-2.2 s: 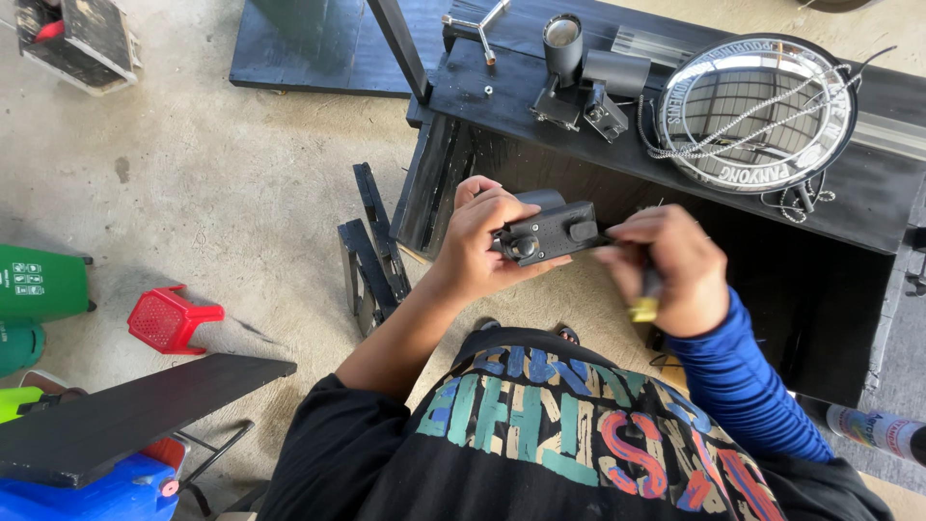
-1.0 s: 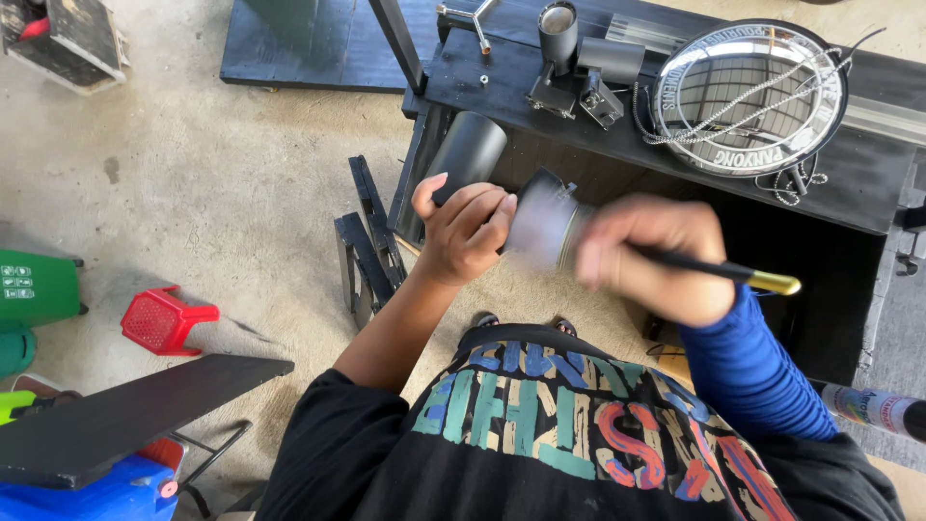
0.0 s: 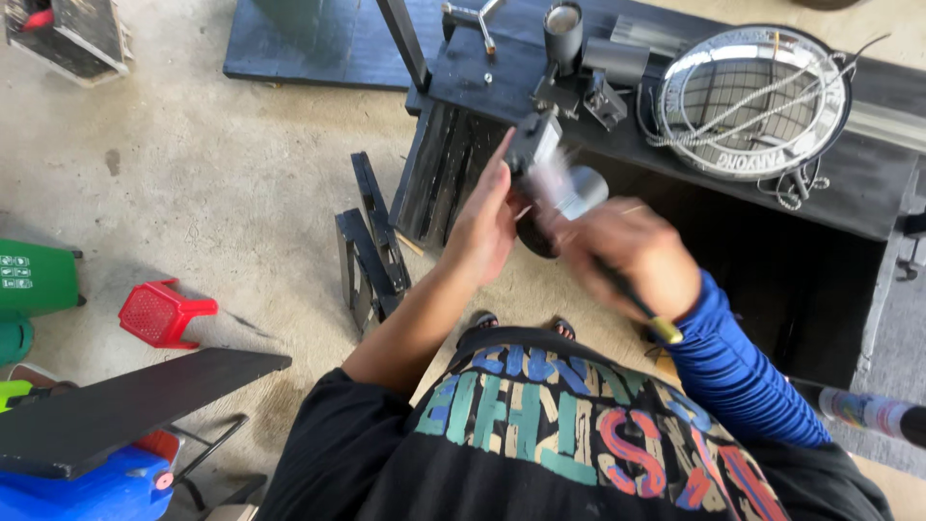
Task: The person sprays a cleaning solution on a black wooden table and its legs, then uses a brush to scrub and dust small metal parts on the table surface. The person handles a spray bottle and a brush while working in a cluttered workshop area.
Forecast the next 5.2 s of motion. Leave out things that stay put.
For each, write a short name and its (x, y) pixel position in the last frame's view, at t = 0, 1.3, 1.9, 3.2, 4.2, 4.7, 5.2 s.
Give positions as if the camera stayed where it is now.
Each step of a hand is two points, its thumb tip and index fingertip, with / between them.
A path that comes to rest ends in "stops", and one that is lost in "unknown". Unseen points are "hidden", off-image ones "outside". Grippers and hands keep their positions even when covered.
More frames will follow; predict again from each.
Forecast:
paintbrush with black and gold handle: (602, 266) (641, 262) (615, 282) (568, 283) (635, 269) (682, 250) (819, 306)
black track spotlight: (553, 181) (527, 181) (492, 187) (471, 170) (481, 208) (612, 223) (662, 267)
left hand: (498, 167)/(515, 132) (518, 177)/(495, 150) (476, 170)/(448, 139) (454, 141)/(439, 118) (404, 151)/(459, 152) (548, 167)/(585, 200) (634, 239)/(630, 238)
right hand: (580, 251)/(575, 248) (616, 255)/(602, 235) (599, 277)/(575, 244) (555, 278)/(538, 268) (603, 270)/(594, 265) (610, 273)/(664, 227) (808, 294)/(786, 272)

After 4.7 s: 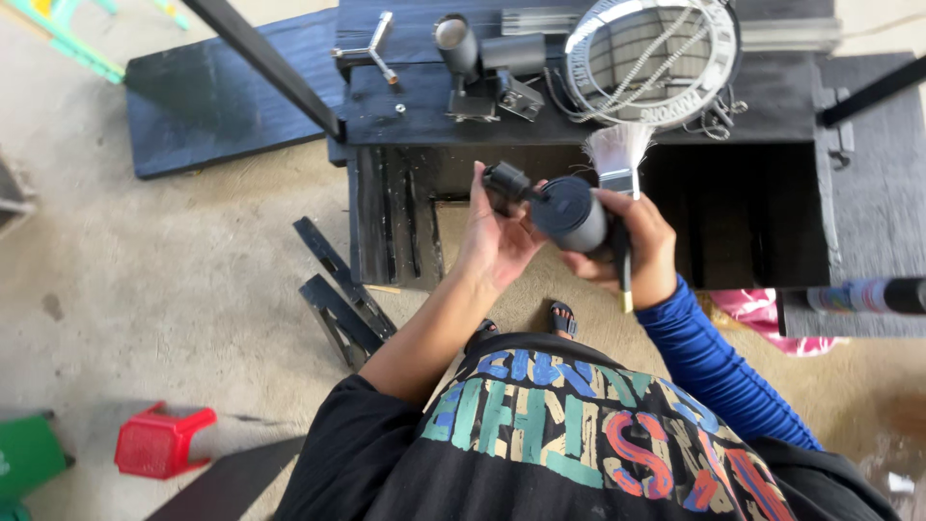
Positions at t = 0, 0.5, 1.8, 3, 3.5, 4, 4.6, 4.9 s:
paintbrush with black and gold handle: (621, 210) (756, 219) outside outside (871, 157) (766, 165) (768, 117) (791, 139)
black track spotlight: (550, 205) (607, 230) outside (887, 216) stops
black track spotlight: (462, 64) (462, 64) (462, 64) (462, 64) (449, 47) (442, 50) (601, 87) (680, 83)
left hand: (473, 171)/(519, 190) (575, 213)/(572, 212) (922, 195)/(919, 225) (901, 155)/(876, 165) (473, 35)/(402, 23) (470, 38)/(426, 16) (614, 107)/(603, 52) (698, 114)/(702, 64)
right hand: (564, 253)/(597, 194) (743, 213)/(717, 198) outside outside (877, 151)/(856, 144) (756, 160)/(745, 138) (741, 101)/(749, 80) (772, 125)/(782, 119)

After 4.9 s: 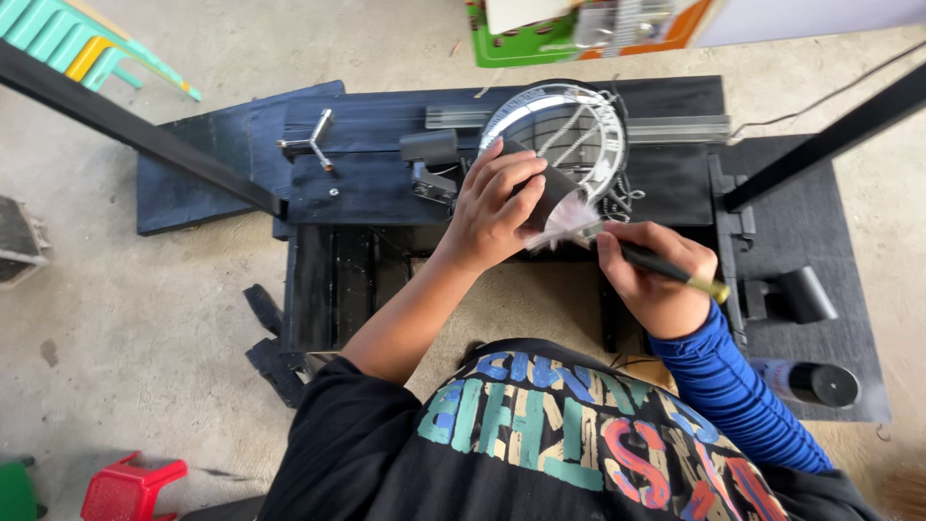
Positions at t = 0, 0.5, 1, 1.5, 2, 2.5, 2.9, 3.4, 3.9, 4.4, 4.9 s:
paintbrush with black and gold handle: (625, 250) (699, 278) (732, 287) (687, 289) (767, 250) (626, 283) (647, 271) (667, 263) (693, 260) (710, 278) (640, 279)
black track spotlight: (543, 191) (578, 208) (585, 201) (583, 187) (536, 175) (540, 189) (538, 207) (539, 208) (540, 205) (520, 198) (498, 195)
left hand: (559, 219)/(541, 183) (591, 231)/(579, 192) (603, 233)/(584, 169) (599, 224)/(589, 186) (514, 157)/(527, 137) (499, 149)/(559, 167) (508, 167)/(566, 182) (511, 163)/(569, 177) (502, 161)/(572, 177) (474, 160)/(546, 162) (450, 168)/(512, 164)
right hand: (608, 237)/(616, 232) (683, 265)/(686, 247) (708, 268)/(688, 259) (679, 294)/(659, 283) (769, 251)/(743, 225) (635, 302)/(616, 284) (639, 287)/(619, 262) (651, 266)/(634, 256) (674, 268)/(670, 283) (705, 259)/(665, 262) (619, 277)/(608, 272)

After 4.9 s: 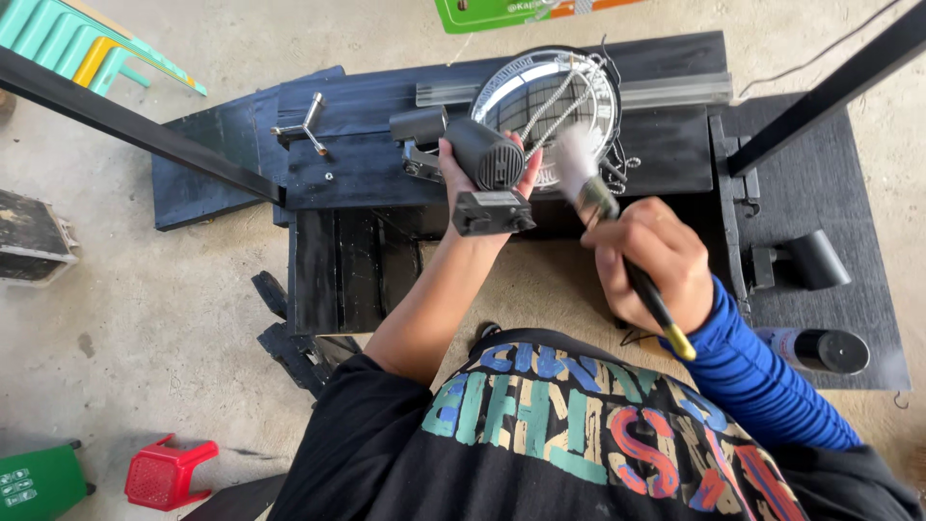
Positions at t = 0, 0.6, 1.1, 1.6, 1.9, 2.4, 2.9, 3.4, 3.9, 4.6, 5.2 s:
paintbrush with black and gold handle: (619, 243) (556, 278) (536, 291) (629, 212) (607, 242) (678, 183) (773, 167) (577, 277) (621, 218) (626, 242) (655, 223)
black track spotlight: (486, 168) (484, 170) (478, 173) (465, 165) (538, 175) (569, 196) (556, 201) (531, 173) (563, 184) (569, 178) (544, 179)
left hand: (436, 142)/(499, 134) (433, 149)/(486, 141) (428, 157)/(479, 141) (411, 140)/(475, 129) (469, 163)/(535, 125) (564, 248)/(537, 144) (566, 224)/(532, 162) (546, 184)/(495, 150) (571, 227)/(545, 165) (565, 212)/(538, 170) (556, 207)/(516, 156)
right hand: (599, 242)/(587, 237) (553, 286)/(537, 282) (548, 325)/(532, 309) (601, 210)/(598, 204) (581, 215)/(544, 208) (616, 222)/(653, 178) (759, 177)/(738, 145) (569, 308)/(578, 282) (585, 231)/(593, 198) (581, 238)/(573, 235) (610, 207)/(598, 204)

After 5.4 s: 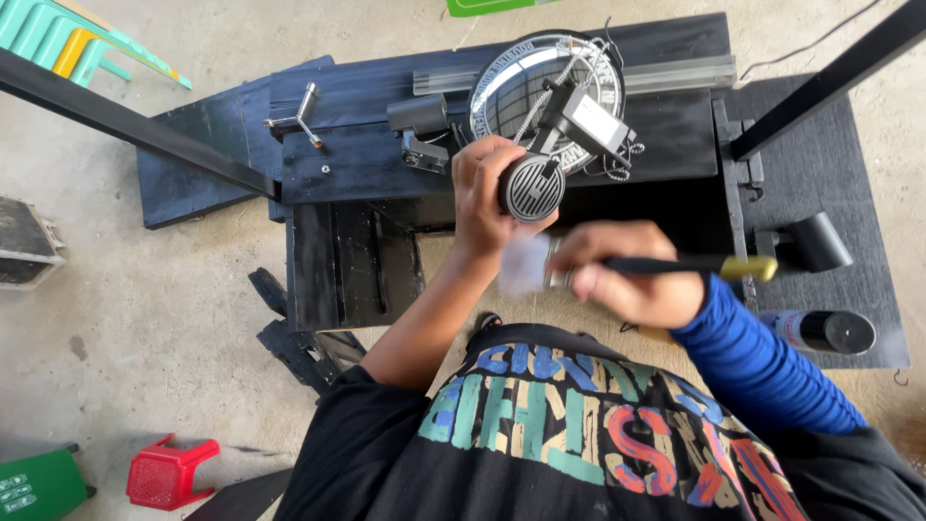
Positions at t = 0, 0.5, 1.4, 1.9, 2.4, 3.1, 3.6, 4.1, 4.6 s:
paintbrush with black and gold handle: (629, 266) (632, 236) (614, 214) (621, 232) (619, 201) (591, 206) (613, 229) (711, 191) (642, 217)
black track spotlight: (547, 171) (523, 184) (549, 204) (534, 208) (543, 234) (533, 230) (528, 207) (529, 193) (536, 204)
left hand: (558, 203)/(517, 154) (541, 207)/(498, 164) (567, 240)/(555, 178) (555, 239)/(554, 180) (538, 269)/(553, 201) (532, 268)/(543, 209) (543, 229)/(524, 179) (544, 217)/(515, 174) (554, 233)/(532, 185)
right hand: (581, 269)/(572, 265) (584, 219)/(586, 217) (579, 247)/(561, 252) (576, 248)/(556, 227) (577, 207)/(558, 197) (553, 213)/(537, 201) (575, 203)/(592, 216) (668, 151)/(657, 131) (630, 209)/(620, 176)

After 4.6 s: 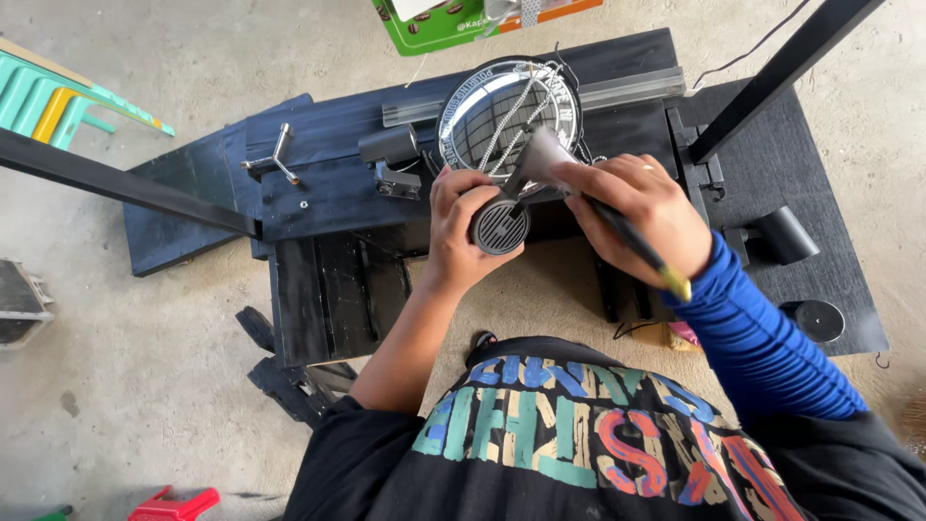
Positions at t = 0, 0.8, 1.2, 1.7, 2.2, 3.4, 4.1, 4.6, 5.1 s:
paintbrush with black and gold handle: (603, 214) (571, 229) (570, 238) (528, 215) (555, 215) (583, 175) (587, 177) (585, 212) (570, 215)
black track spotlight: (506, 213) (501, 182) (479, 174) (476, 183) (469, 187) (490, 184) (473, 224) (475, 231) (484, 238)
left hand: (528, 238)/(499, 195) (515, 206)/(478, 168) (480, 188)/(445, 154) (464, 181)/(454, 159) (449, 186)/(458, 171) (492, 202)/(456, 167) (493, 206)/(449, 155) (499, 222)/(480, 180) (490, 219)/(471, 169)
right hand: (592, 208)/(577, 178) (568, 215)/(556, 180) (546, 225)/(538, 181) (523, 215)/(514, 174) (534, 211)/(526, 180) (544, 163)/(538, 151) (547, 165)/(540, 145) (547, 208)/(531, 202) (531, 212)/(513, 215)

